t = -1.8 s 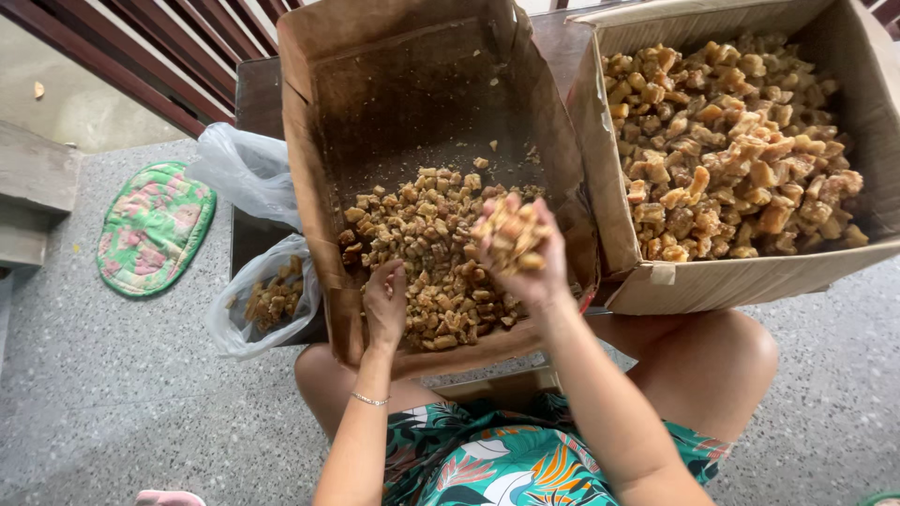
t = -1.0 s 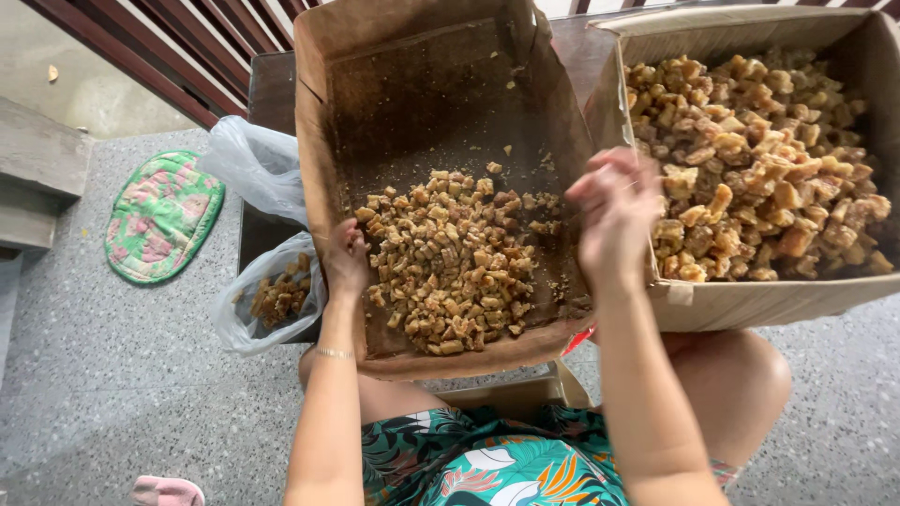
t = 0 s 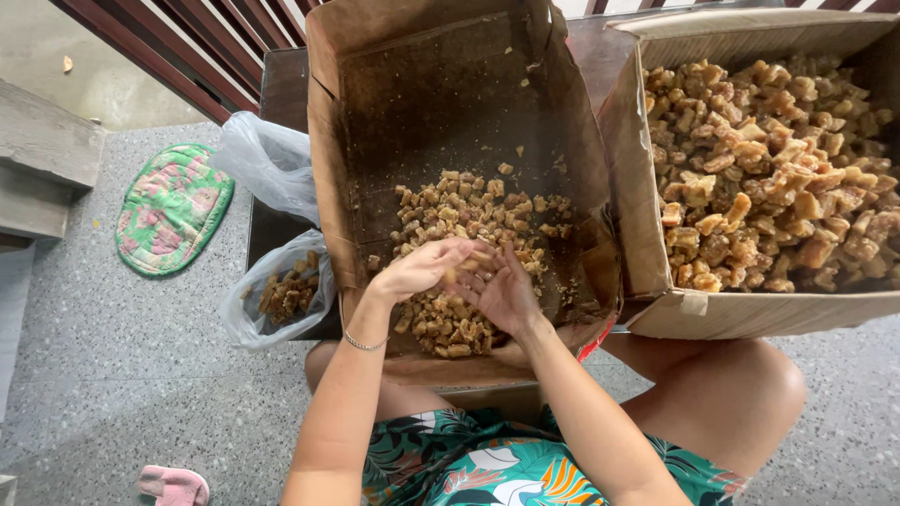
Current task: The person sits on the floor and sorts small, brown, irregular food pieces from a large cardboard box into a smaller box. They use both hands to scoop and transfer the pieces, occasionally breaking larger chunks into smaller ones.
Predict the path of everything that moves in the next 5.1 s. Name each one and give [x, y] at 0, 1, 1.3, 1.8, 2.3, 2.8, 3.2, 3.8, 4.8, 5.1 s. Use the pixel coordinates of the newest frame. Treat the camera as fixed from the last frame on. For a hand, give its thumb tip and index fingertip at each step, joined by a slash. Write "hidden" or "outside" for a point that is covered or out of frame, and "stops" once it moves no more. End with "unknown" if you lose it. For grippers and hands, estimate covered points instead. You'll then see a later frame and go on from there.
handful of brown food pieces: [475, 274] [497, 276] [514, 272] [506, 277] [500, 279] [493, 279] [493, 274] [482, 296] [510, 273] [509, 271]
left hand: [464, 247]/[485, 250] [465, 280]/[469, 248] [398, 267]/[371, 238] [440, 276]/[412, 254] [440, 253]/[445, 260] [464, 270]/[480, 247] [451, 273]/[465, 242] [472, 279]/[470, 262] [444, 266]/[434, 232] [440, 277]/[432, 259]
right hand: [510, 242]/[472, 248] [519, 254]/[486, 245] [528, 250]/[513, 258] [523, 254]/[499, 247] [522, 254]/[490, 245] [515, 257]/[482, 249] [521, 254]/[486, 245] [481, 271]/[469, 270] [530, 249]/[506, 246] [528, 254]/[506, 243]

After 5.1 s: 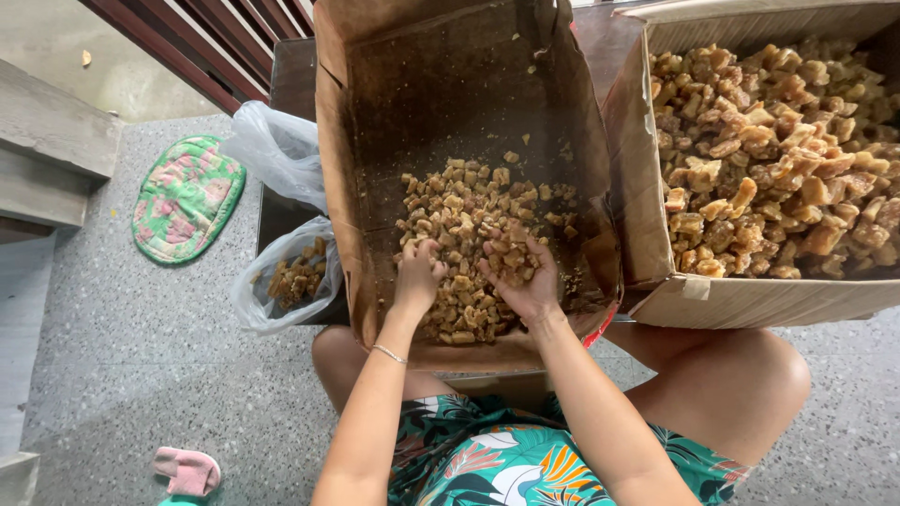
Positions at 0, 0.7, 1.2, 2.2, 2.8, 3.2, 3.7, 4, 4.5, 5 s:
handful of brown food pieces: [512, 256] [512, 263] [515, 264] [513, 268] [514, 270] [513, 267] [609, 187] [883, 67] hidden hidden
left hand: [444, 262]/[436, 245] [477, 268]/[509, 233] [452, 239]/[472, 211] [456, 237]/[461, 234] [493, 271]/[514, 233] [460, 255]/[470, 232] [425, 264]/[418, 249] [421, 269]/[412, 249] [431, 257]/[426, 236] [483, 243]/[490, 208]
right hand: [530, 239]/[509, 228] [527, 243]/[500, 237] [533, 235]/[512, 228] [536, 246]/[509, 229] [532, 245]/[501, 235] [534, 243]/[508, 228] [648, 152]/[616, 151] outside [740, 134]/[725, 141] [537, 238]/[540, 231]

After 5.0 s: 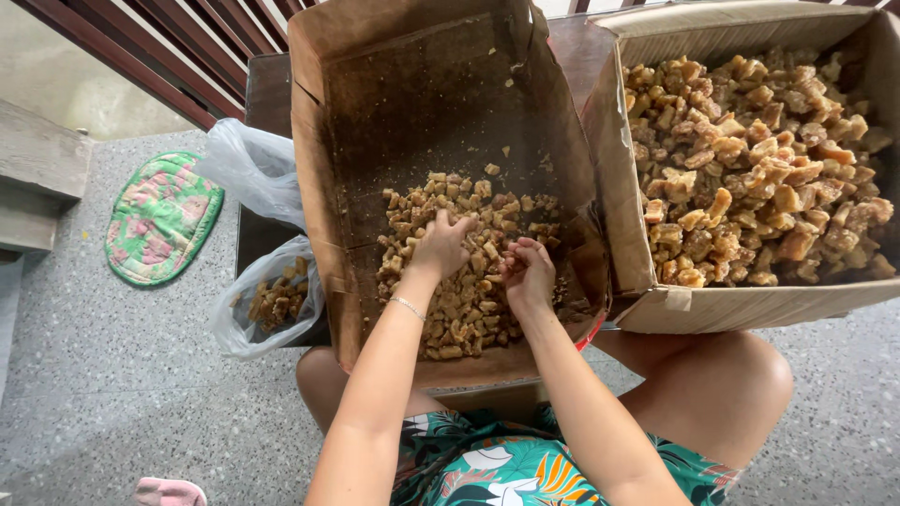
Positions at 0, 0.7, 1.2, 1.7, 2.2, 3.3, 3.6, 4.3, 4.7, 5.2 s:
left hand: [469, 256]/[474, 221] [463, 278]/[486, 250] [396, 231]/[400, 207] [425, 243]/[423, 232] [469, 265]/[476, 257] [397, 273]/[399, 255] [398, 261]/[394, 243] [436, 268]/[448, 243] [439, 311]/[412, 268] [414, 284]/[419, 276]
right hand: [521, 249]/[525, 242] [508, 241]/[488, 245] [514, 247]/[488, 243] [498, 253]/[483, 245] [505, 255]/[473, 247] [502, 253]/[485, 249] [507, 257]/[479, 243] [507, 257]/[480, 250] [520, 252]/[494, 249] [515, 255]/[488, 241]

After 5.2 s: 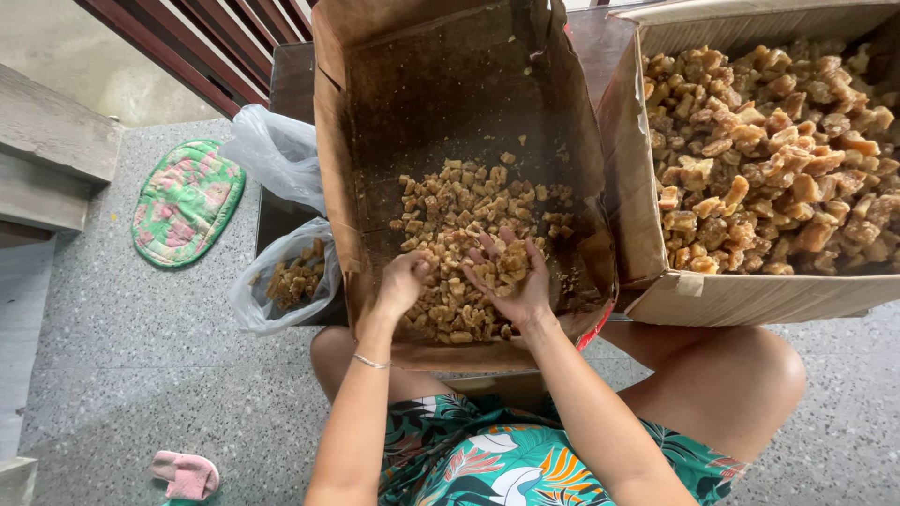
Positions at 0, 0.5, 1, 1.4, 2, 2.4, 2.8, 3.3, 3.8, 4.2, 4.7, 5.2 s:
handful of brown food pieces: [506, 264] [494, 266] [517, 260] [529, 255] [516, 261] [512, 264] [679, 139] hidden hidden hidden hidden hidden
left hand: [426, 268]/[431, 261] [464, 244]/[479, 233] [448, 215]/[457, 201] [480, 279]/[481, 259] [499, 273]/[513, 239] [436, 250]/[433, 235] [441, 273]/[429, 252] [445, 276]/[437, 255] [442, 280]/[438, 260] [440, 276]/[434, 255] [488, 174]/[490, 150] [490, 163]/[505, 164]
right hand: [528, 241]/[501, 227] [522, 242]/[487, 228] [543, 240]/[520, 226] [556, 237]/[540, 220] [542, 238]/[507, 222] [537, 234]/[512, 228] [757, 111]/[683, 105] [814, 70]/[808, 60] [556, 226]/[565, 206] [547, 216]/[550, 210] [551, 206]/[548, 213] [535, 199]/[539, 176]

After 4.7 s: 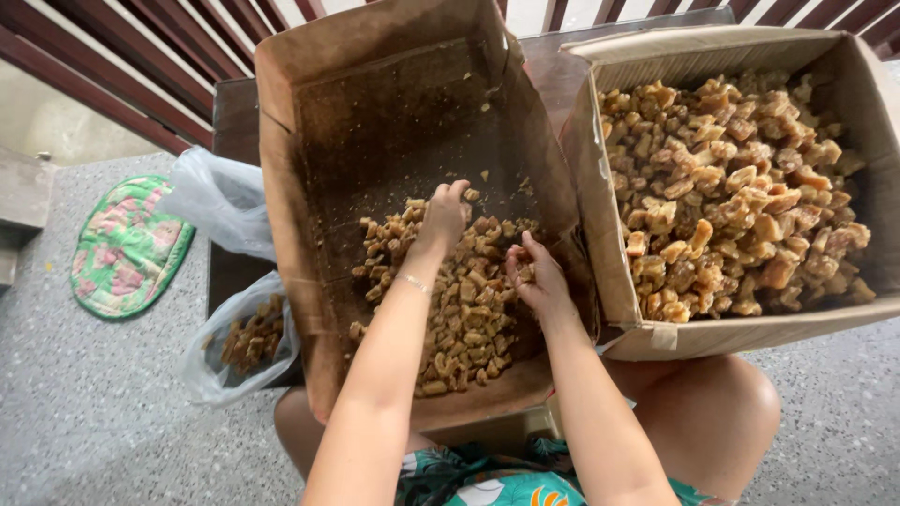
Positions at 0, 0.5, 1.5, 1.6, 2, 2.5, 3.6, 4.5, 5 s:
handful of brown food pieces: [525, 267] [523, 254] [521, 226] [513, 232] [475, 288] [469, 316] [465, 312] [482, 299] [469, 308]
left hand: [464, 207]/[465, 183] [466, 196]/[481, 195] [500, 221]/[503, 218] [495, 228]/[500, 221] [466, 288]/[477, 272] [432, 302]/[441, 261] [435, 304]/[444, 292] [412, 227]/[417, 213] [438, 294]/[452, 275]
right hand: [530, 236]/[527, 243] [513, 228]/[516, 205] [525, 194]/[518, 208] [525, 197]/[516, 220] [493, 244]/[458, 258] [482, 273]/[458, 288] [471, 297]/[453, 287] [493, 278]/[473, 269] [490, 276]/[462, 280]

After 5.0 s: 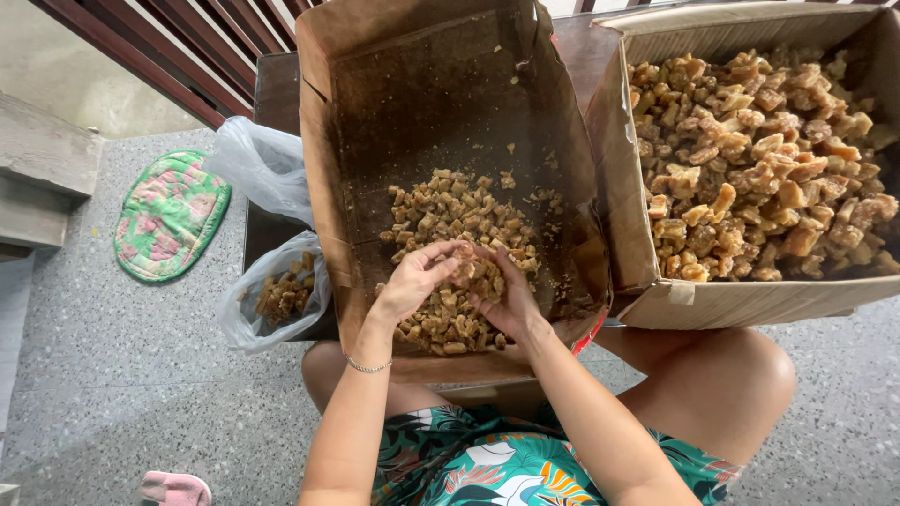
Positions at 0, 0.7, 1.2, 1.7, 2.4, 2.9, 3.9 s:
handful of brown food pieces: [484, 278] [488, 289] [476, 300] [819, 188] hidden hidden hidden
handful of brown food pieces: hidden hidden hidden hidden hidden [481, 215] [471, 284]
left hand: [455, 261]/[468, 243] [454, 259]/[469, 260] [460, 265]/[453, 287] [478, 213]/[487, 197] [442, 197]/[449, 185] [443, 215]/[442, 196] [451, 282]/[451, 257]
right hand: [505, 247]/[478, 252] [504, 254]/[476, 259] [472, 270]/[460, 274] [795, 188]/[822, 164] [514, 184]/[489, 166] [495, 205]/[481, 190] [474, 265]/[467, 256]

